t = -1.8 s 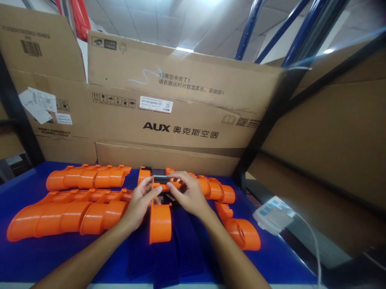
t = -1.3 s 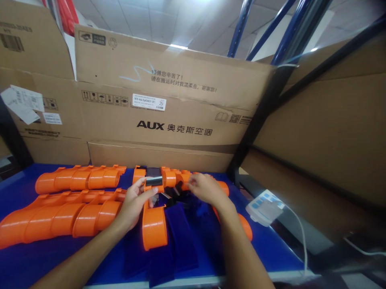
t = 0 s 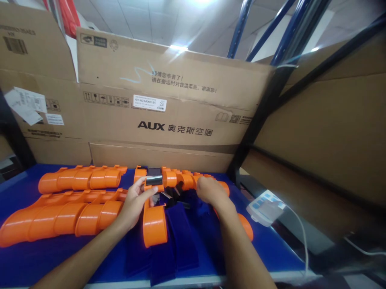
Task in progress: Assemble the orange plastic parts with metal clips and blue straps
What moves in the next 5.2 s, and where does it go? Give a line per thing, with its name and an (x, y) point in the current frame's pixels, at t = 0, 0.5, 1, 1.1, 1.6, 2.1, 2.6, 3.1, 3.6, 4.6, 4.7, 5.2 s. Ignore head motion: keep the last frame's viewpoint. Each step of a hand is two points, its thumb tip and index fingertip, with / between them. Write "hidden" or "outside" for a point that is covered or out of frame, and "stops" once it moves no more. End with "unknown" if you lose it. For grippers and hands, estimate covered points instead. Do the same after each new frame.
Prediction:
small blue film piece: hidden (171, 181) (166, 181) (167, 182) (163, 187) (162, 189) (163, 190) (156, 184) (149, 179) (144, 180) stops
left hand: (158, 187)/(155, 180) (159, 186)/(156, 182) (157, 184)/(154, 179) (157, 185)/(155, 179) (157, 185)/(156, 179) (157, 184)/(155, 177) (165, 197)/(167, 179) (157, 185)/(162, 178) (147, 178)/(155, 175) (141, 178)/(153, 176) (142, 178)/(154, 176) (143, 180)/(147, 172)
right hand: (201, 188)/(198, 187) (174, 179)/(172, 176) (165, 181)/(170, 187) (167, 182)/(171, 188) (163, 188)/(169, 192) (164, 189)/(169, 191) (165, 182)/(164, 174) (169, 176)/(167, 181) (183, 205)/(177, 204) (171, 174)/(168, 177) (170, 175)/(168, 177) (168, 182)/(168, 176)

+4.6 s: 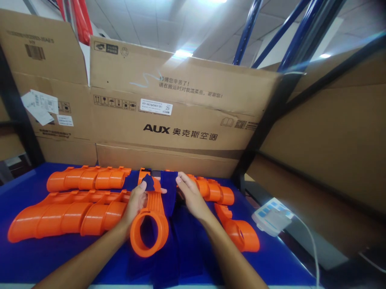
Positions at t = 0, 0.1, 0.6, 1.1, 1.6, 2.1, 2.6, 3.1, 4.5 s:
orange plastic tape dispenser body: (150, 223) (151, 224) (159, 215) (168, 201) (166, 199) (160, 189) (159, 189) (171, 194) (128, 179)
small blue film piece: (148, 182) (149, 183) (147, 183) (152, 188) (151, 192) hidden hidden hidden hidden
long blue strap: (169, 191) (169, 191) (170, 185) (172, 185) (172, 188) (169, 190) (168, 190) (183, 169) hidden
left hand: (146, 180)/(157, 179) (147, 181)/(158, 179) (147, 182)/(152, 174) (154, 189)/(149, 174) (153, 192)/(148, 170) (157, 187)/(148, 170) (155, 186)/(147, 170) (170, 210)/(169, 180) (113, 182)/(127, 168)
right hand: (175, 178)/(172, 180) (175, 178)/(172, 180) (172, 185)/(173, 179) (169, 189)/(169, 178) (166, 195)/(167, 177) (164, 198)/(167, 174) (163, 199)/(167, 173) unknown

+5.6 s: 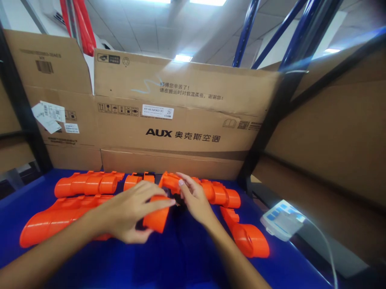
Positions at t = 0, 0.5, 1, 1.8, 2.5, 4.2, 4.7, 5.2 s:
orange plastic tape dispenser body: (158, 210) (166, 220) (154, 218) (153, 224) (154, 223) (154, 225) (155, 229) (154, 225)
silver metal blade strip: hidden hidden hidden (184, 194) (177, 186) (169, 184) (165, 184) (162, 183)
left hand: (150, 224)/(174, 201) (168, 192)/(168, 176) (155, 186)/(156, 181) (157, 189)/(157, 181) (158, 189)/(155, 180) (158, 191)/(160, 184) (159, 193)/(158, 179) (158, 191)/(157, 180)

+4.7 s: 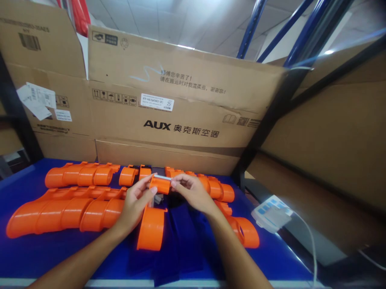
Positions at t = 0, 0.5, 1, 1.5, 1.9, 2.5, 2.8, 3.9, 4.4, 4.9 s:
glossy black clip: hidden hidden hidden (173, 174) (162, 182) (160, 182) stops
small blue film piece: hidden hidden hidden hidden hidden hidden hidden (177, 179) (171, 186) (168, 190)
left hand: (156, 186)/(155, 172) (156, 184)/(154, 173) (156, 183)/(154, 173) (156, 185)/(154, 175) (159, 188)/(156, 176) (159, 192)/(156, 178) stops
right hand: (171, 183)/(171, 184) (172, 192)/(171, 195) unknown

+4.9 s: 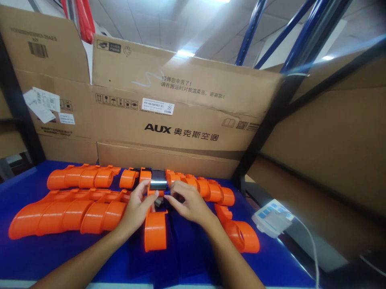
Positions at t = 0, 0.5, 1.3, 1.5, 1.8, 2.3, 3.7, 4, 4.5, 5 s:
orange plastic tape dispenser body: (155, 223) (154, 225) (151, 236) (144, 229) (143, 232) (171, 226) (175, 205) (175, 207) (171, 204) (161, 191)
small blue film piece: (168, 193) (164, 194) (159, 196) (146, 185) (145, 187) (150, 193) (154, 193) (154, 194) (153, 199) hidden
long blue strap: hidden hidden hidden hidden hidden (171, 192) (178, 188) (176, 190) (176, 192) (172, 191)
left hand: (159, 190)/(156, 182) (159, 190)/(157, 179) (161, 195)/(165, 183) (147, 185)/(160, 181) (143, 184)/(158, 182) (151, 192)/(157, 176) (157, 194)/(152, 180) (159, 196)/(153, 180) (158, 200)/(151, 179) (155, 197)/(150, 174)
right hand: (167, 195)/(174, 201) (172, 189)/(173, 190) (166, 189)/(166, 189) (170, 188)/(166, 192) (166, 212)/(162, 211) (176, 183)/(176, 178) (176, 193)/(173, 181) (171, 195)/(169, 183) (171, 198)/(170, 181) (168, 205)/(171, 176)

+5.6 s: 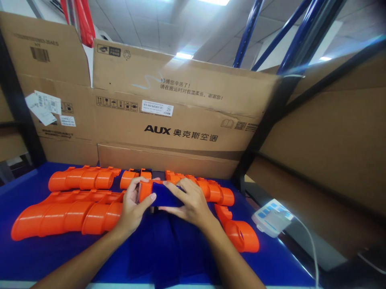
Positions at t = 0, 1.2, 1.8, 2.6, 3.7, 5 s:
orange plastic tape dispenser body: (156, 194) (154, 180) (120, 169) (120, 174) (118, 178) (118, 178)
orange plastic tape dispenser body: (105, 179) (105, 179) hidden hidden hidden (166, 193)
long blue strap: (166, 196) (166, 167) hidden hidden hidden hidden
left hand: (155, 193)/(145, 180) (150, 195)/(153, 168) (114, 178)/(125, 161) (120, 184)/(126, 165) unknown

